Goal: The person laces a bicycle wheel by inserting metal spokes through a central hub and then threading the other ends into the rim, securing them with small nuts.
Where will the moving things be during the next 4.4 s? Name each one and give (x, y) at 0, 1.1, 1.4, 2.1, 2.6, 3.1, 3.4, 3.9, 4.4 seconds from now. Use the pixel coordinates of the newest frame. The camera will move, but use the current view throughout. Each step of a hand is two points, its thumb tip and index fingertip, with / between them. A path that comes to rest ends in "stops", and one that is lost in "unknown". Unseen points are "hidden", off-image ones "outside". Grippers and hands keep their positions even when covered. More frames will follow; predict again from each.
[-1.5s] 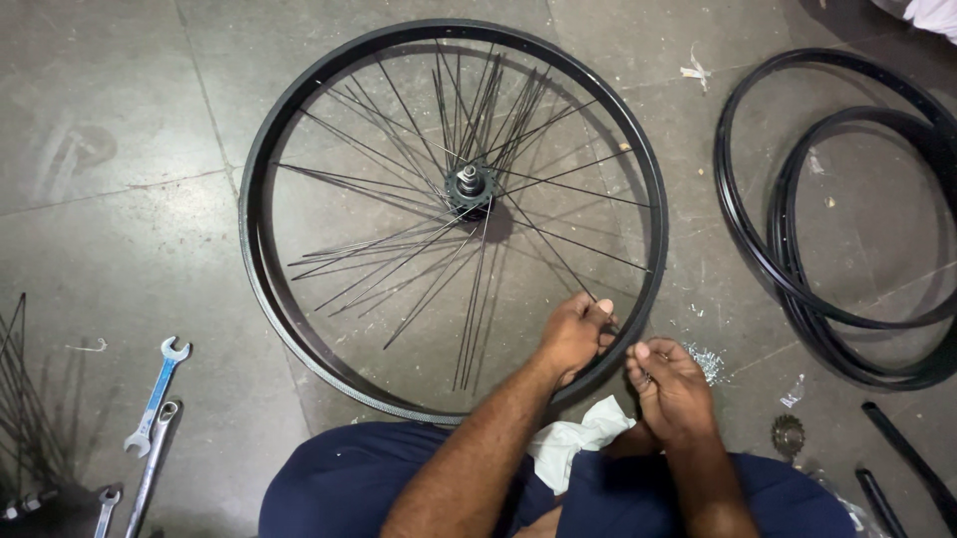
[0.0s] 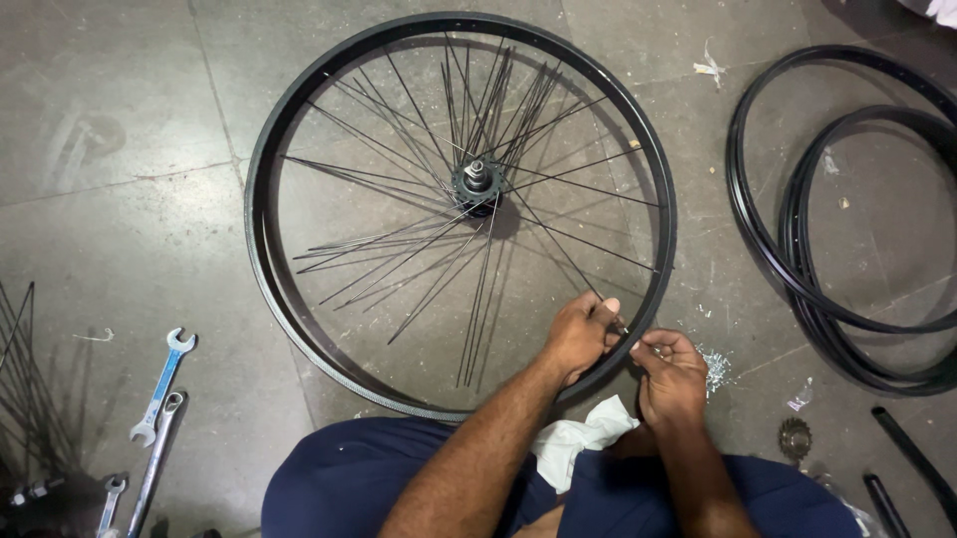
black bicycle wheel with hub and spokes: (462, 215) (444, 213) (445, 211) (444, 217) (446, 217) (450, 219) (451, 208) (441, 221) (437, 227)
handful of small silver spoke nuts: (661, 351) hidden hidden hidden hidden (614, 345) (564, 365) (558, 365) (553, 366)
left hand: (614, 303)/(616, 319) (601, 307)/(606, 304) (604, 312)/(597, 312) (603, 313)/(595, 310) (601, 315)/(595, 311) (598, 318)/(595, 314) (578, 322)/(581, 301) (565, 325)/(563, 319) (575, 320)/(570, 313)
right hand: (634, 345)/(648, 339) (607, 324)/(599, 307) (601, 325)/(595, 313) (602, 329)/(594, 314) (602, 326)/(596, 313) (620, 329)/(606, 314) (564, 338)/(549, 346) (516, 309)/(510, 310) (551, 336)/(543, 325)

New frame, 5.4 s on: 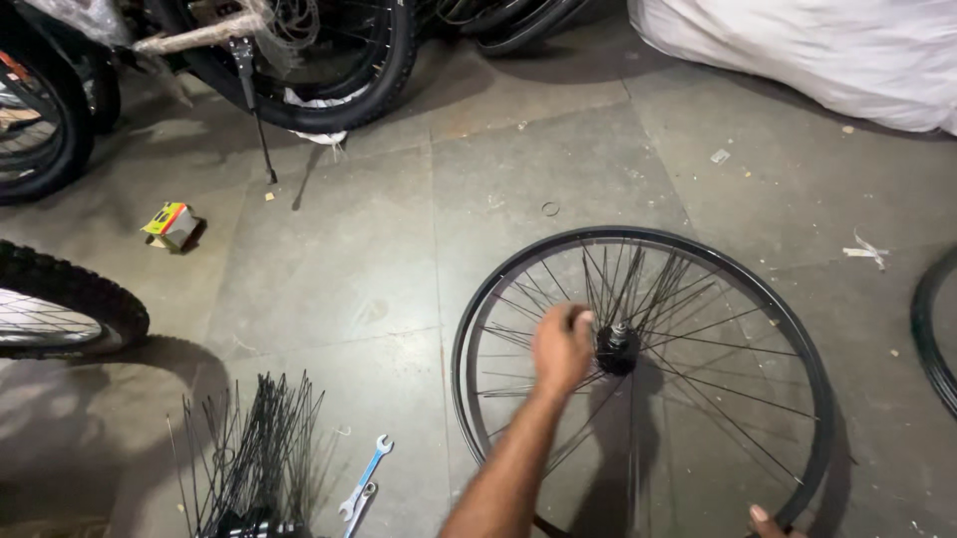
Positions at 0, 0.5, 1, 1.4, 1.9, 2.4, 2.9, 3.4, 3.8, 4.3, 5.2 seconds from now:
black bicycle wheel with hub and spokes: (636, 378) (620, 360) (614, 359) (619, 365) (608, 365) (626, 387) (629, 380) stops
left hand: (588, 313)/(585, 309) (617, 384)/(599, 366) (578, 377)/(575, 374) (653, 405)/(598, 374) (643, 414)/(644, 394) (643, 409)/(651, 414) (574, 351)/(582, 351) (569, 357)/(578, 351) (579, 342)/(586, 341) (584, 350)/(583, 349) (574, 386)/(567, 387)
right hand: (736, 481)/(738, 455) (736, 482)/(731, 503) (717, 485)/(729, 519) (721, 492)/(739, 529) (708, 501)/(723, 533) (752, 520)/(757, 533) (749, 515)/(756, 523) (744, 517)/(749, 517) (750, 514)/(755, 522) (755, 518)/(761, 519) (752, 507)/(771, 518)

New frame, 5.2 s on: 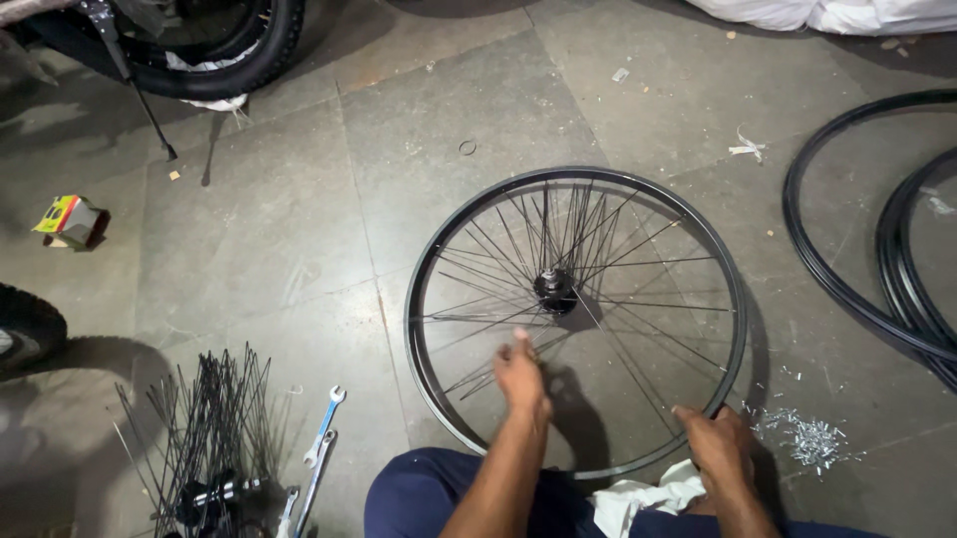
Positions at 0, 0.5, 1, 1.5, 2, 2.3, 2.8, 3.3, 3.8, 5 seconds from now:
black bicycle wheel with hub and spokes: (573, 315) (566, 324) (557, 318) (572, 311) (578, 301) (572, 301) (570, 305) (570, 305) (569, 306) (547, 312)
left hand: (516, 330)/(511, 333) (666, 381)/(667, 385) (677, 393)/(691, 405) (701, 389)/(707, 406) (710, 390)/(713, 402) (707, 394)/(710, 404) (711, 398)/(708, 407) (706, 391)/(706, 407) (700, 387)/(706, 403) (669, 398)/(678, 383)
right hand: (680, 411)/(697, 417) (684, 404)/(679, 406) (754, 443)/(748, 425) (771, 439)/(771, 434) (764, 435)/(759, 423) (739, 427)/(732, 415) (730, 425)/(726, 418) (743, 432)/(740, 422) (747, 435)/(747, 421) (719, 420)/(724, 404)

